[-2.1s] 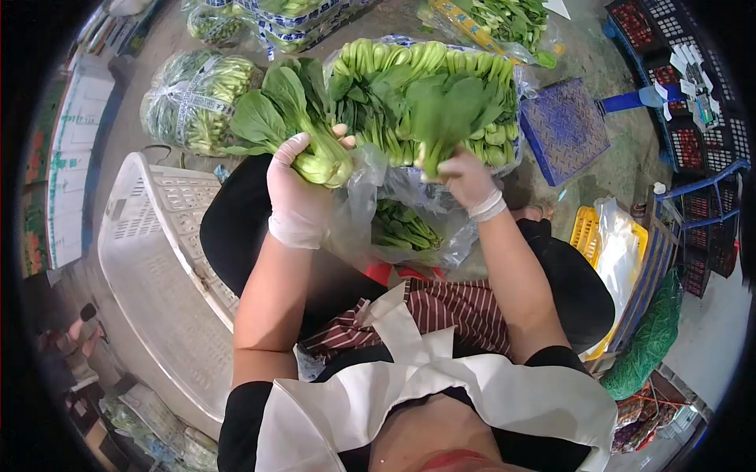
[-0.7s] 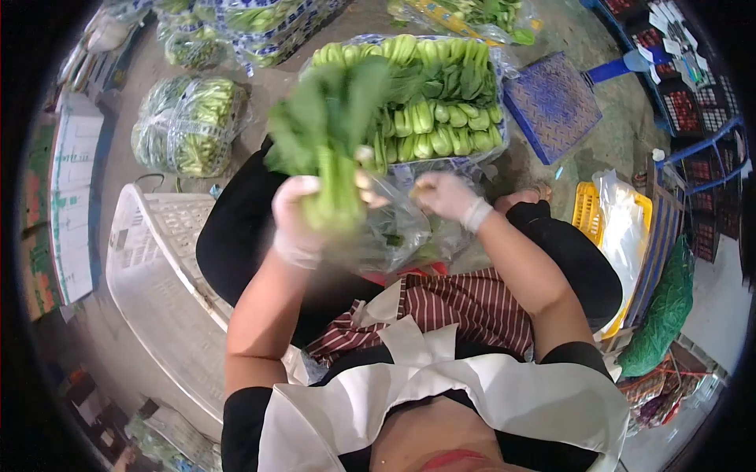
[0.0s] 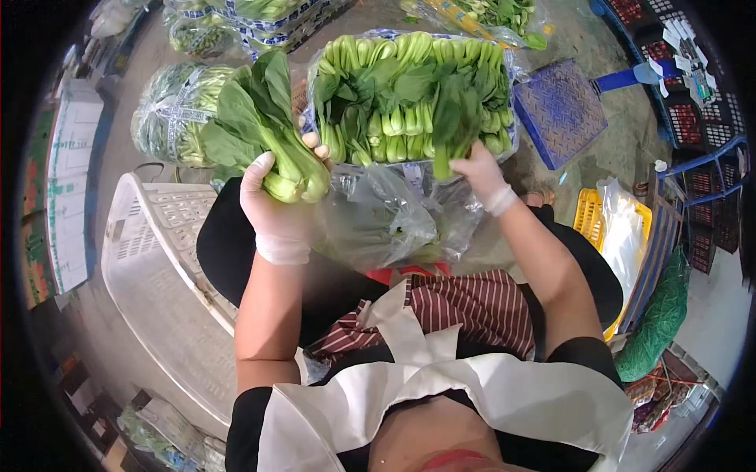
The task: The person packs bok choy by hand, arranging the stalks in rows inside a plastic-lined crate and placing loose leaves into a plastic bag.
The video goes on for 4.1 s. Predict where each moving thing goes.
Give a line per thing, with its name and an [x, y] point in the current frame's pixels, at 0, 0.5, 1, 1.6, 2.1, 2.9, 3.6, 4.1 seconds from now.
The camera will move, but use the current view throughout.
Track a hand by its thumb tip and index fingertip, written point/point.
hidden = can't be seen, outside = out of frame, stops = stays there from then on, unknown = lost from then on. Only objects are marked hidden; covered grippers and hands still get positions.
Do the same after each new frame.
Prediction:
bunch of bok choy: [272, 139] [306, 134] [343, 142] [165, 297] hidden hidden hidden hidden
dark green bok choy leaf: [454, 127] [419, 211] hidden hidden hidden hidden hidden hidden
loose bok choy leaves: hidden hidden [402, 157] [421, 236] hidden hidden hidden hidden
clear plastic bag of leaves: [396, 219] [396, 219] [396, 219] [396, 219] [403, 225] [374, 218] [400, 164] [377, 156]
left hand: [264, 157]/[303, 124] [305, 148]/[341, 127] [356, 162]/[362, 151] [160, 293]/[159, 291] [385, 238]/[376, 241] [290, 204]/[283, 175] [365, 185]/[384, 142] [361, 182]/[375, 144]
right hand: [451, 161]/[449, 138] [434, 210]/[434, 205] [437, 184]/[431, 155] [415, 245]/[429, 241] [415, 229]/[400, 222] [412, 219]/[416, 219] [376, 42]/[381, 25] [341, 44]/[345, 20]

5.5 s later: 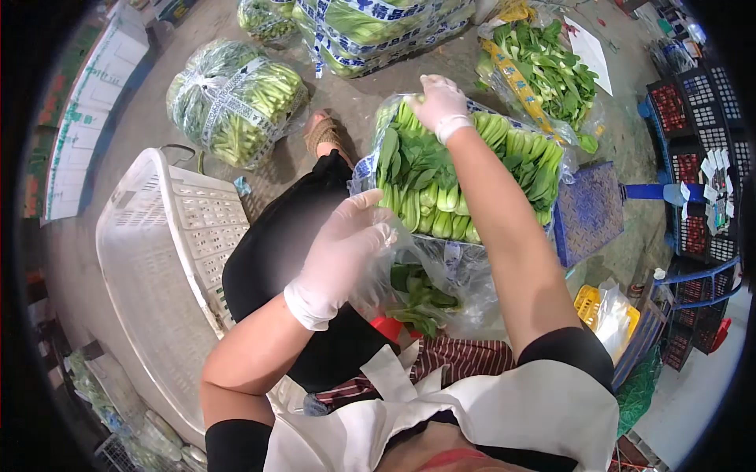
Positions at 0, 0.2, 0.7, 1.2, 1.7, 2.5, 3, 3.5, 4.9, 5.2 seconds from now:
loose bok choy leaves: hidden hidden [405, 154] [490, 46] hidden hidden hidden hidden hidden hidden
left hand: [381, 231]/[380, 197] [384, 230]/[379, 195] [377, 216]/[373, 181] [383, 222]/[376, 188] [391, 228]/[386, 189] [395, 231]/[391, 193] [402, 234]/[398, 194] [405, 231]/[402, 194] [403, 226]/[401, 191] [402, 223]/[398, 190]
right hand: [413, 95]/[422, 82] [409, 115]/[411, 95] [410, 176]/[401, 165] [481, 48]/[481, 38] [426, 183]/[421, 156] [469, 130]/[475, 105] [463, 111]/[457, 108] [470, 140]/[471, 118] [462, 176]/[462, 168] [480, 152]/[505, 126]

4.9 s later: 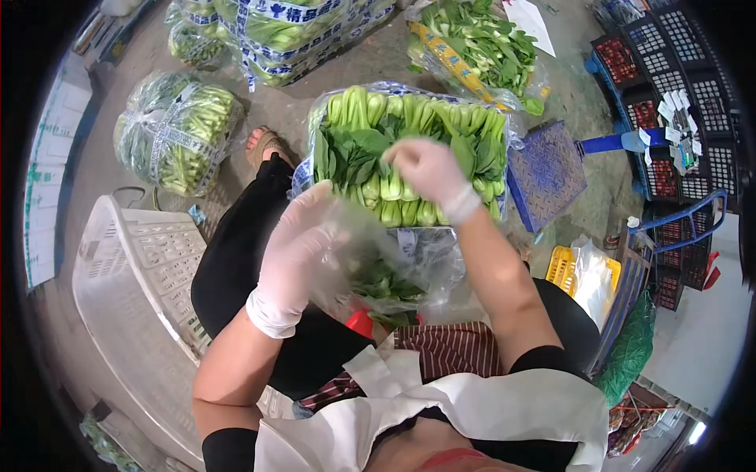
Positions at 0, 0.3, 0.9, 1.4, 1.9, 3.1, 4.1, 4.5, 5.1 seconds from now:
clear plastic bag of leaves: [384, 274] [385, 274] [384, 275] [380, 274] [386, 283] [398, 279] [376, 281] stops
bunch of bok choy: hidden hidden hidden hidden [358, 124] [350, 125] [367, 123] [377, 131] [399, 137]
left hand: [329, 226]/[329, 191] [329, 223]/[326, 190] [321, 222]/[321, 189] [296, 219]/[296, 184] [364, 266]/[373, 245] [377, 266]/[374, 240] [372, 137]/[344, 106] [378, 151]/[355, 115] [389, 162]/[389, 119]
right hand: [394, 162]/[394, 154] [416, 134]/[438, 103] [390, 132]/[400, 118] [420, 217]/[412, 195] [354, 109]/[391, 85] [340, 109]/[352, 97] [377, 95]/[365, 80] [425, 121]/[414, 113] [448, 124]/[420, 105]

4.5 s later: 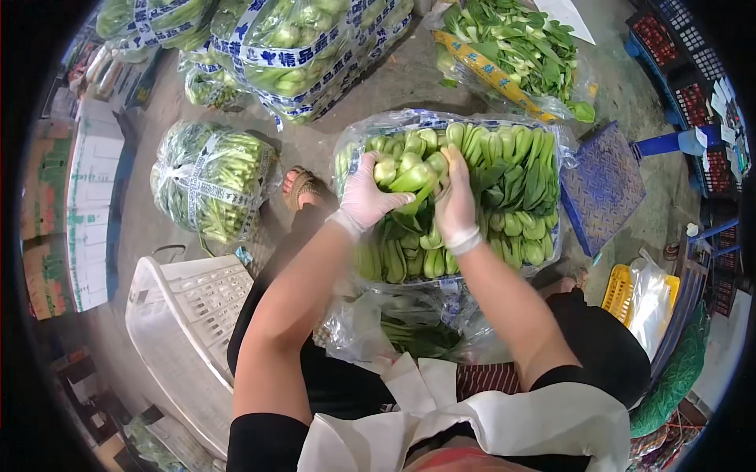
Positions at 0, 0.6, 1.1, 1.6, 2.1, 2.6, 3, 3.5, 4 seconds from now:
bunch of bok choy: [409, 175] [424, 196] [486, 273] [459, 313] [454, 323] [452, 301] [415, 291] [318, 300] [183, 389]
thin bok choy stalk: hidden hidden hidden hidden hidden [468, 296] [455, 373] hidden hidden
left hand: [411, 199]/[383, 158] [417, 225]/[409, 178] [482, 340]/[427, 183] [474, 353]/[440, 256] [459, 356]/[452, 260] [432, 329]/[455, 268] [380, 291]/[427, 253] [271, 323]/[285, 264] [169, 408]/[167, 388]
right hand: [460, 158]/[449, 147] [479, 180]/[446, 153] [588, 245]/[529, 195] [506, 278]/[479, 248] [471, 288]/[488, 271] [478, 272]/[483, 258] [483, 371]/[479, 372] [667, 114]/[654, 99] [552, 206]/[541, 201]

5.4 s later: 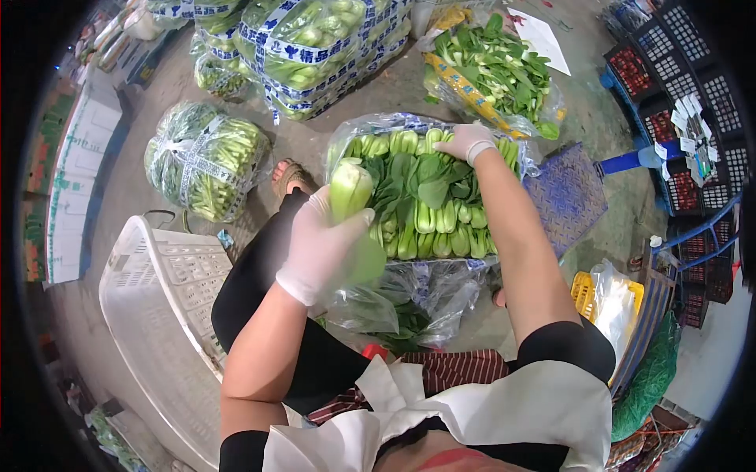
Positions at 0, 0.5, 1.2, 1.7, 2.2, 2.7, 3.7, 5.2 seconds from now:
bunch of bok choy: [353, 206] [355, 209] [360, 204] [359, 203] [364, 205] [360, 210] [377, 212] hidden
left hand: [371, 217]/[364, 181] [370, 221]/[364, 186] [375, 219]/[369, 192] [372, 217]/[367, 193] [377, 218]/[380, 204] [388, 231]/[370, 191] [384, 248]/[385, 195] [173, 306]/[151, 290]
right hand: [438, 148]/[460, 137] [436, 148]/[444, 130] [438, 170]/[450, 151] [459, 200]/[470, 174] [428, 214]/[441, 196] [409, 223]/[394, 189] [412, 212]/[412, 166] [356, 205]/[393, 165]

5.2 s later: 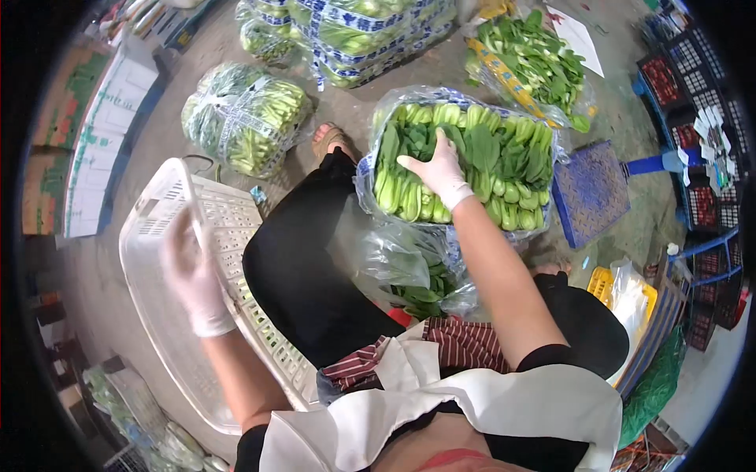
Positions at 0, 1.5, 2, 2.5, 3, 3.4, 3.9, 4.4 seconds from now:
bunch of bok choy: [413, 177] [400, 156] [432, 159] [444, 158] [407, 153] [401, 153] [182, 192] [218, 327]
left hand: [210, 230]/[189, 214] [379, 159]/[416, 119] [406, 160]/[423, 139] [390, 139]/[435, 132] [382, 161]/[429, 130] [358, 163]/[422, 123] [142, 249]/[157, 160] [176, 304]/[177, 302]
right hand: [401, 163]/[437, 132] [463, 196]/[455, 161] [481, 193]/[476, 164] [490, 175]/[477, 159] [526, 167]/[490, 146] [449, 194]/[447, 179] [440, 276]/[441, 272] [448, 295]/[459, 290]

